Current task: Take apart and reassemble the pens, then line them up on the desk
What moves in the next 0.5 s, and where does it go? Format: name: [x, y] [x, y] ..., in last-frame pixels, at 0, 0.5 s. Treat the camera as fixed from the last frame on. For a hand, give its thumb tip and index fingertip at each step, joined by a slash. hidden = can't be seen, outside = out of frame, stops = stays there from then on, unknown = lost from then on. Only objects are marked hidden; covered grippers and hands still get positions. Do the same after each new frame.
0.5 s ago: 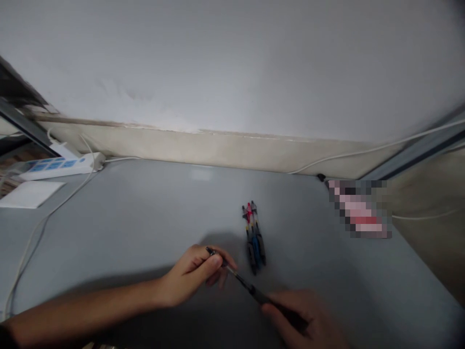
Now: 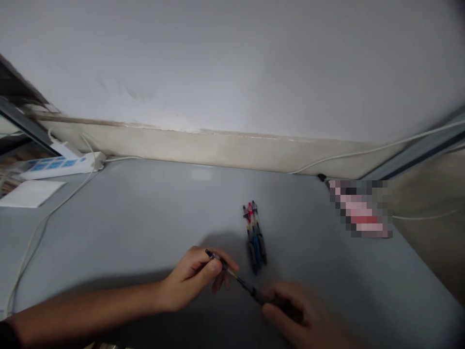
black click pen with clear barrel: [240, 281] [241, 298]
left hand: [221, 262]/[240, 274] [220, 276]/[212, 299]
right hand: [259, 302]/[266, 321] [265, 298]/[267, 345]

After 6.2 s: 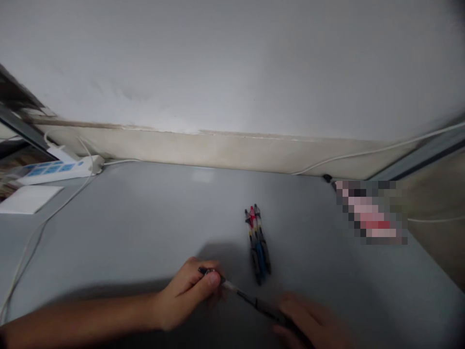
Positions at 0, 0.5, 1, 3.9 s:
black click pen with clear barrel: [243, 296] [244, 302] [226, 260] [223, 275]
left hand: [221, 270]/[212, 303] [218, 283]/[218, 306] [220, 242]/[224, 241] [222, 238]/[217, 228]

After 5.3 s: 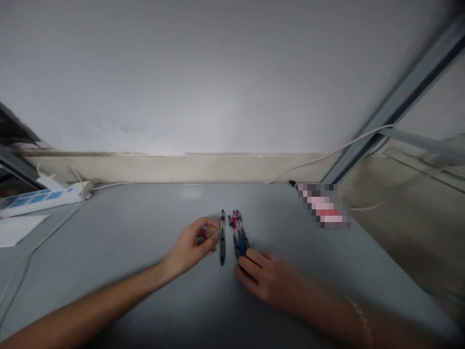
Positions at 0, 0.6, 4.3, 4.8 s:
black click pen with clear barrel: [235, 242] [263, 269] [233, 269] [234, 271]
left hand: [221, 234]/[219, 230] [217, 275]/[221, 246] [207, 264]/[206, 271] [207, 261]/[207, 269]
right hand: [242, 274]/[238, 276] [294, 275]/[297, 279] unknown

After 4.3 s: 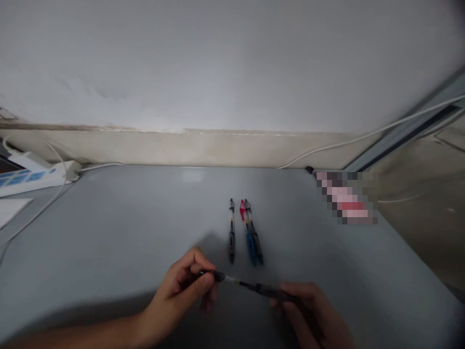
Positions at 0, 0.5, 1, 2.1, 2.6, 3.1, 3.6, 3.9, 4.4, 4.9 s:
black click pen with clear barrel: [246, 285] [245, 282] [239, 279] [220, 269] [219, 266] [219, 268] [219, 271] [218, 273] [216, 259] [222, 225]
left hand: [212, 271]/[210, 275] [212, 269]/[211, 273] [209, 260]/[212, 259] [221, 250]/[215, 221] [221, 247]/[211, 223] [220, 247]/[209, 225] [219, 247]/[209, 226] [218, 244]/[209, 228] [215, 225]/[205, 211] [229, 202]/[218, 189]

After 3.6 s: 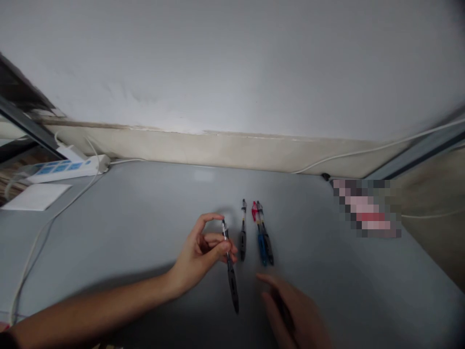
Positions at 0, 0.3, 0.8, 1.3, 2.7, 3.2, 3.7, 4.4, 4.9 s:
black click pen with clear barrel: [230, 265] [229, 266] [229, 252] [234, 222] [240, 229] stops
pen with red top and blue grip: [259, 233] [259, 233] [259, 233] [259, 233] [261, 238] [276, 295] [247, 284] [241, 270] [245, 290]
left hand: [233, 241]/[223, 222] [231, 239]/[223, 224] [231, 220]/[220, 207] [243, 201]/[232, 188] [229, 261]/[227, 246] [241, 303]/[244, 264] [231, 265]/[229, 269] [227, 259]/[222, 263] [229, 280]/[223, 287]
right hand: [267, 292]/[258, 279] [270, 292]/[258, 281] [268, 296]/[258, 280] [268, 297]/[256, 281] [280, 292]/[259, 283] [334, 300]/[331, 308] [367, 213]/[364, 207] [361, 212]/[354, 204] [270, 291]/[270, 310]

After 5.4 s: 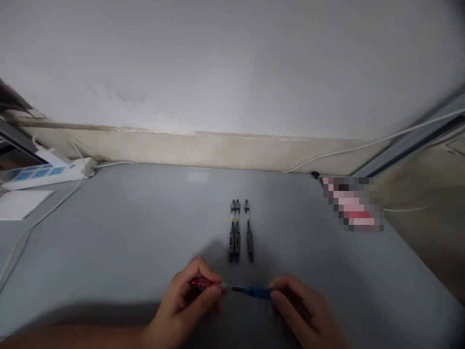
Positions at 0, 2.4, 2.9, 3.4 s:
left hand: [219, 282]/[215, 287] [222, 283]/[211, 286] [218, 280]/[207, 284] [218, 280]/[206, 283]

